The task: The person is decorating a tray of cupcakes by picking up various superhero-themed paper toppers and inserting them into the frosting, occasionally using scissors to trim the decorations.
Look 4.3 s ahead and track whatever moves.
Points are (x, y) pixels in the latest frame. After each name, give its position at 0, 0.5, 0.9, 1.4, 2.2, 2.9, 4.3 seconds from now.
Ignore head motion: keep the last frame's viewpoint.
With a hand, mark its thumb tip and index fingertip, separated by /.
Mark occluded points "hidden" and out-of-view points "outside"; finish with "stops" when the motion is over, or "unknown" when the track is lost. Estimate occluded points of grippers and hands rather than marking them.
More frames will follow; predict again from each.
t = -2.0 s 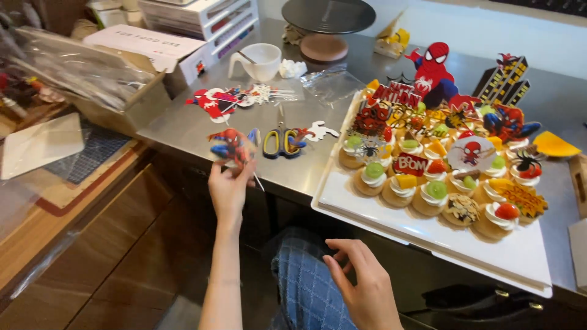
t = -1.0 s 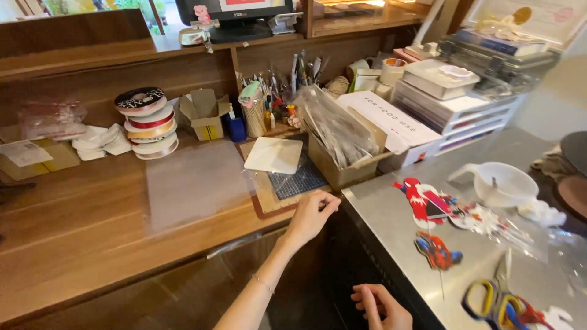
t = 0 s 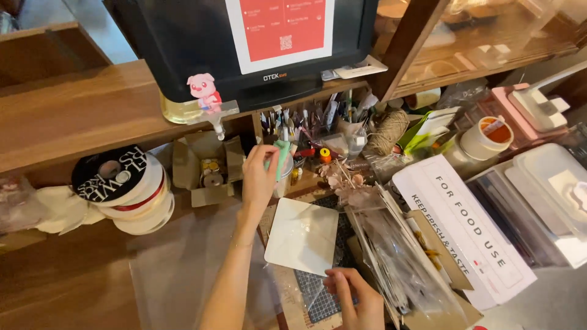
thin white stick tool: hidden hidden hidden (323, 151) outside outside outside
left hand: (278, 156)/(279, 154) (253, 232)/(256, 230) (238, 249)/(240, 248) (268, 215)/(263, 203) (424, 306)/(415, 307) outside outside
right hand: (339, 271)/(325, 273) (301, 138)/(295, 137) (302, 136)/(300, 139) (358, 149)/(354, 148) outside/(433, 321) outside outside

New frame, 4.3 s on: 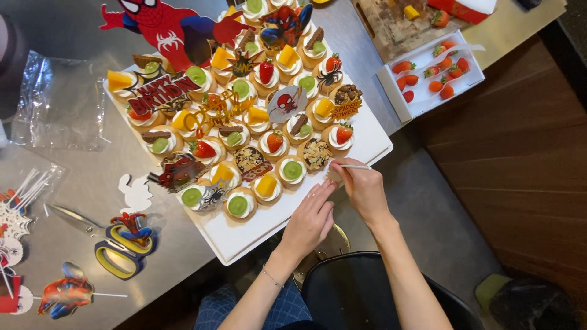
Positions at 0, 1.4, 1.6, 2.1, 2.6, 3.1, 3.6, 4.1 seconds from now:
crouching Spider-Man paper topper: (66, 292) (66, 292) (66, 292) (66, 292) (66, 292) (76, 288) (52, 323) outside
thin white stick tool: (353, 167) outside outside hidden hidden hidden hidden hidden
small red and blue Spider-Man topper: (131, 226) (131, 226) (131, 226) (131, 226) (131, 226) (131, 226) (125, 236) (64, 201)
left hand: (332, 207)/(332, 204) outside outside outside outside (108, 278)/(59, 307) (69, 306)/(75, 311) outside
right hand: (335, 166)/(333, 165) outside outside outside (94, 327)/(111, 319) (134, 270)/(133, 262) (157, 220)/(141, 198) (116, 216)/(123, 191)

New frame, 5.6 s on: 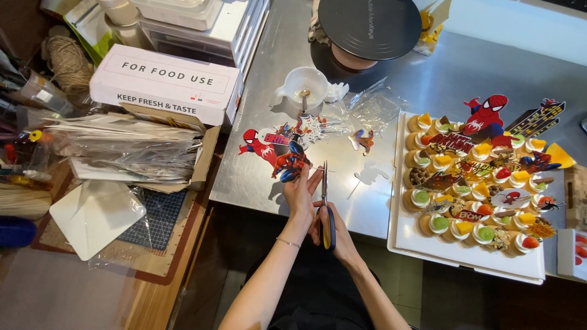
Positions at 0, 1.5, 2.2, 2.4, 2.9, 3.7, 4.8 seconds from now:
crouching Spider-Man paper topper: (291, 162) (297, 162) (290, 163) (293, 150) (412, 200) (517, 261) (511, 251)
yellow and grey scissors: (326, 211) (329, 190) (323, 185) (326, 182) (334, 182) stops
left hand: (307, 166)/(305, 168) (313, 157)/(314, 163) (305, 157)/(306, 160) (307, 160)/(305, 161) (402, 213)/(398, 208) (497, 256)/(499, 252) (494, 254)/(493, 249)
right hand: (324, 207)/(310, 207) (323, 186)/(316, 195) (319, 186)/(316, 187) (325, 190)/(334, 178) (447, 206)/(427, 197) (514, 260)/(515, 257) (509, 254)/(509, 251)

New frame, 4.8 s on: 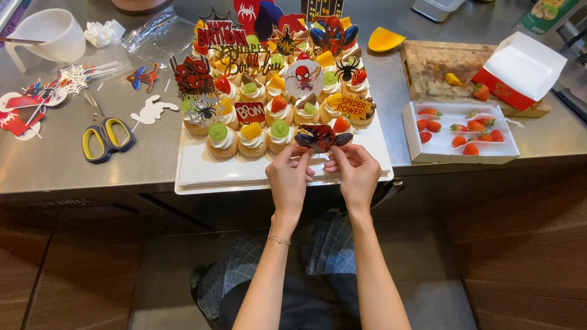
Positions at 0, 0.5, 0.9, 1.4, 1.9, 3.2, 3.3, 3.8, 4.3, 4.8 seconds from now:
left hand: (310, 151)/(310, 147) (310, 153)/(310, 150) (312, 154)/(310, 151) (311, 153)/(308, 150) (310, 149)/(307, 148) (313, 147)/(311, 149) (312, 148)/(311, 149) (313, 150)/(311, 151) (309, 160)/(306, 158) (268, 240)/(277, 241)
right hand: (333, 148)/(335, 146) (332, 151)/(333, 150) (332, 152)/(333, 150) (333, 151)/(336, 150) (330, 136)/(340, 123) (329, 130)/(336, 129) (330, 130)/(335, 130) (339, 131)/(347, 125) (354, 152)/(360, 154) (316, 152)/(318, 141)

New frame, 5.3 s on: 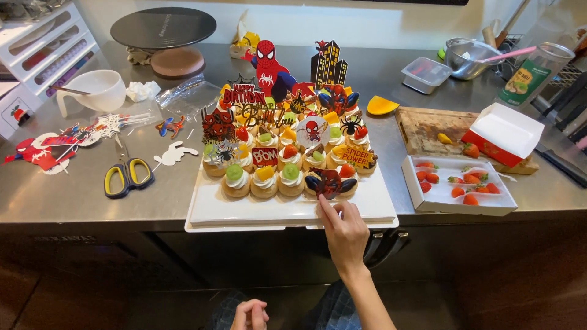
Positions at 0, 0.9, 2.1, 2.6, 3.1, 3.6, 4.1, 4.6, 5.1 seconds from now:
crouching Spider-Man paper topper: (329, 183) (337, 159) stops
white tray of decorated cupcakes: (290, 151) (295, 149) (306, 130) (304, 131) (306, 134) (310, 136) stops
left hand: (256, 303)/(265, 305) (229, 217)/(192, 196) (232, 185)/(217, 175) (220, 187)/(213, 176) (218, 188)/(213, 176) stops
right hand: (321, 206)/(322, 195) (365, 217)/(387, 212) (350, 224)/(358, 214) (349, 230)/(365, 215) (377, 206)/(381, 196) (289, 90)/(288, 82) (289, 91)/(287, 81) (291, 92)/(289, 79) (286, 85)/(291, 74)

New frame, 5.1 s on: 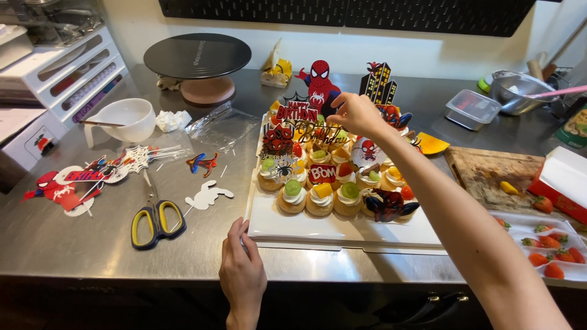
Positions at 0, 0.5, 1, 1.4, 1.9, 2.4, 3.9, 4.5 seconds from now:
white figure-shaped paper topper: (208, 195) (208, 195) (215, 193) (213, 160) hidden hidden hidden hidden
bunch of Spider-Man paper toppers: (70, 188) (70, 188) (78, 179) (89, 198) (86, 199) (50, 241) (143, 173) (243, 150)
left hand: (246, 237)/(241, 219) (230, 229)/(227, 216) (105, 170)/(46, 180) (94, 204)/(60, 195) (62, 213)/(40, 209) outside/(24, 297) (139, 165)/(155, 165) (219, 130)/(212, 121)
right hand: (327, 120)/(331, 106) (276, 272)/(263, 262) (222, 222)/(203, 210) (219, 183)/(212, 179) (102, 199)/(110, 195) (49, 234)/(48, 215) (157, 174)/(171, 176) (244, 149)/(272, 159)

